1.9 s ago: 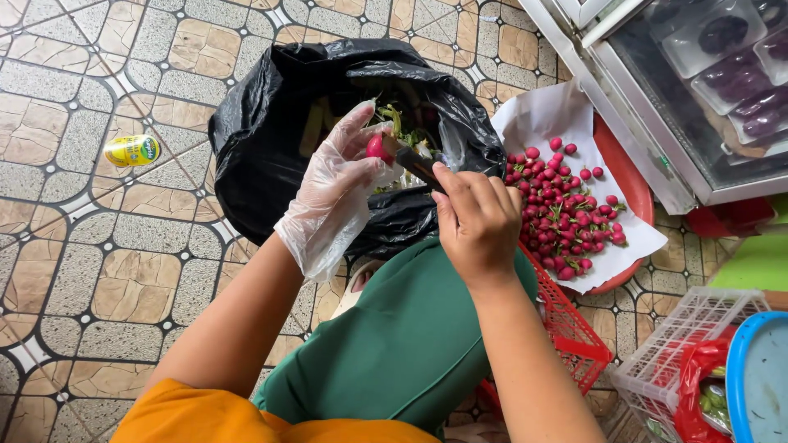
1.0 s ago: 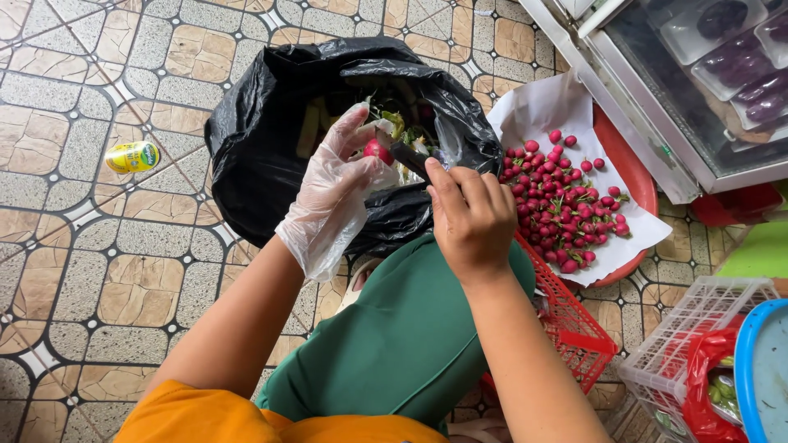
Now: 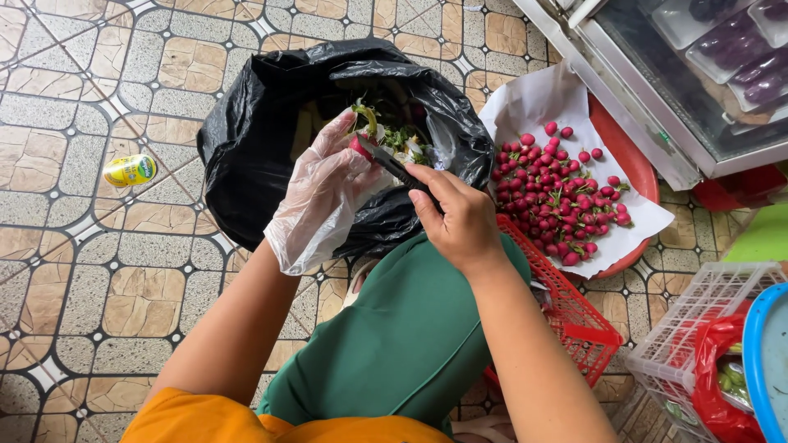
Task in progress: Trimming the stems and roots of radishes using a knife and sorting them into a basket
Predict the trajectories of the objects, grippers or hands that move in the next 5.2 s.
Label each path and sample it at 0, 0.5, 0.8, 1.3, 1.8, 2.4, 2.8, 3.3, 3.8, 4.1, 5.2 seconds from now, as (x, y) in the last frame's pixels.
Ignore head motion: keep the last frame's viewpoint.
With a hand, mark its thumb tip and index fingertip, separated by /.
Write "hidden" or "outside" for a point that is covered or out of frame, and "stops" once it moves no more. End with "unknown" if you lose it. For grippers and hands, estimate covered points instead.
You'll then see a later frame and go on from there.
black utility knife: (398, 170) (401, 169) (401, 169) (431, 143) (453, 139) (449, 140) (448, 142) (448, 145) (448, 148) (444, 145) (402, 170)
round red radish: (362, 146) (359, 149) (357, 150) (354, 146) (350, 138) (353, 136) (359, 127) (363, 143) (362, 158) (380, 157) (352, 150)
left hand: (365, 157)/(356, 115) (360, 161)/(352, 109) (359, 162)/(348, 110) (355, 158)/(345, 114) (356, 154)/(354, 123) (361, 146)/(358, 125) (356, 157)/(362, 146) (361, 141)/(372, 127) (358, 153)/(369, 150) (374, 155)/(384, 147) (352, 153)/(362, 128)
right hand: (414, 188)/(404, 167) (421, 186)/(407, 167) (419, 186)/(406, 166) (443, 170)/(442, 141) (462, 156)/(465, 130) (458, 157)/(459, 134) (455, 162)/(456, 134) (454, 163)/(459, 138) (459, 169)/(457, 149) (456, 171)/(453, 150) (423, 186)/(415, 170)

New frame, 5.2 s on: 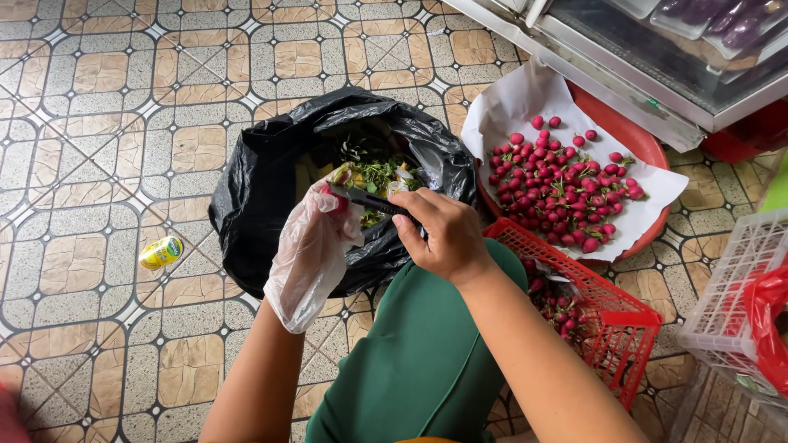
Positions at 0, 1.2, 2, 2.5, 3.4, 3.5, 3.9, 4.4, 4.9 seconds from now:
black utility knife: (376, 203) (376, 200) (416, 166) (409, 170) (392, 185) (391, 186) (389, 189) (382, 190) (382, 192)
left hand: (333, 197)/(338, 173) (343, 200)/(347, 175) (350, 200)/(344, 179) (377, 214)/(358, 185) (353, 211)/(336, 180) (351, 210)/(334, 179) (352, 213)/(340, 175) (343, 212)/(336, 168) (342, 214)/(338, 171)
right hand: (398, 214)/(388, 200) (396, 207)/(385, 198) (428, 183)/(426, 175) (421, 184)/(419, 172) (411, 193)/(401, 189) (412, 193)/(401, 187) (405, 195)/(396, 190) (402, 197)/(393, 194) (402, 197)/(395, 199)

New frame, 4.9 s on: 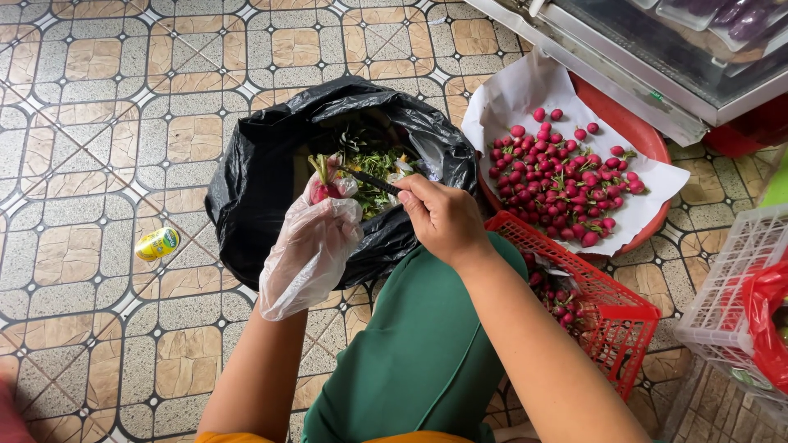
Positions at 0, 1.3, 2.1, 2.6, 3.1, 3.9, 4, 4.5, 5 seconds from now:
black utility knife: (382, 185) (530, 176) outside outside outside outside outside outside (556, 179)
left hand: (341, 207)/(337, 163) (358, 197)/(353, 183) (576, 244)/(569, 227) (598, 220)/(596, 205) (590, 385)/(579, 382) (596, 362)/(588, 363) (594, 361)/(587, 357) (637, 355)/(626, 357) (628, 284)/(636, 286)
right hand: (403, 190)/(396, 192) (550, 199)/(536, 195) outside unknown

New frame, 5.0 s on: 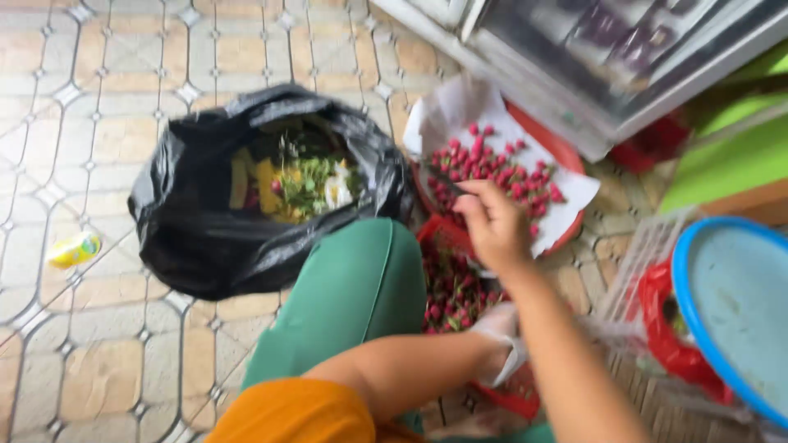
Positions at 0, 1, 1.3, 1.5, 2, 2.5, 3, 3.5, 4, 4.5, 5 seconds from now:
black utility knife: (448, 185) (624, 315) (635, 322) (632, 320) (627, 316) (624, 313) (621, 313) (621, 314) (617, 314) (591, 306) (593, 304)
small radish with green stem: hidden (542, 277) (558, 271) (560, 270) (559, 268) (543, 264) (559, 265) (561, 262) (556, 270) stops
left hand: (522, 280)/(531, 282) (551, 256)/(552, 253) (555, 257)/(563, 243) (563, 252)/(568, 246) (567, 252)/(563, 244) (560, 240)/(545, 251) (571, 284)/(567, 253) (573, 276)/(569, 260) (576, 284)/(569, 267) (559, 265)/(558, 260) (567, 273)/(553, 267)
right hand: (459, 197)/(456, 190) (632, 322)/(621, 315) (646, 327)/(634, 323) (642, 325)/(627, 320) (639, 321)/(621, 319) (634, 321)/(619, 317) (637, 322)/(621, 311) (635, 324)/(617, 312) (631, 324)/(615, 313) (606, 327)/(598, 311) (611, 329)/(597, 315)

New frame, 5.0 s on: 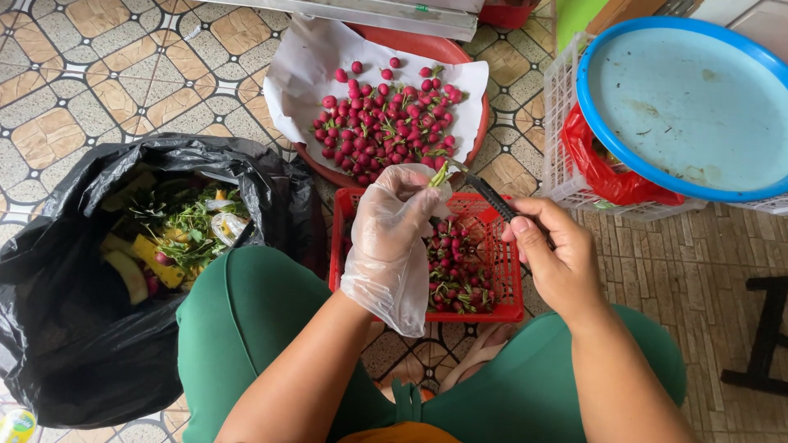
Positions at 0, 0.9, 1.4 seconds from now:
left hand: (447, 189)/(435, 187) (442, 182)/(439, 166) (447, 185)/(433, 173)

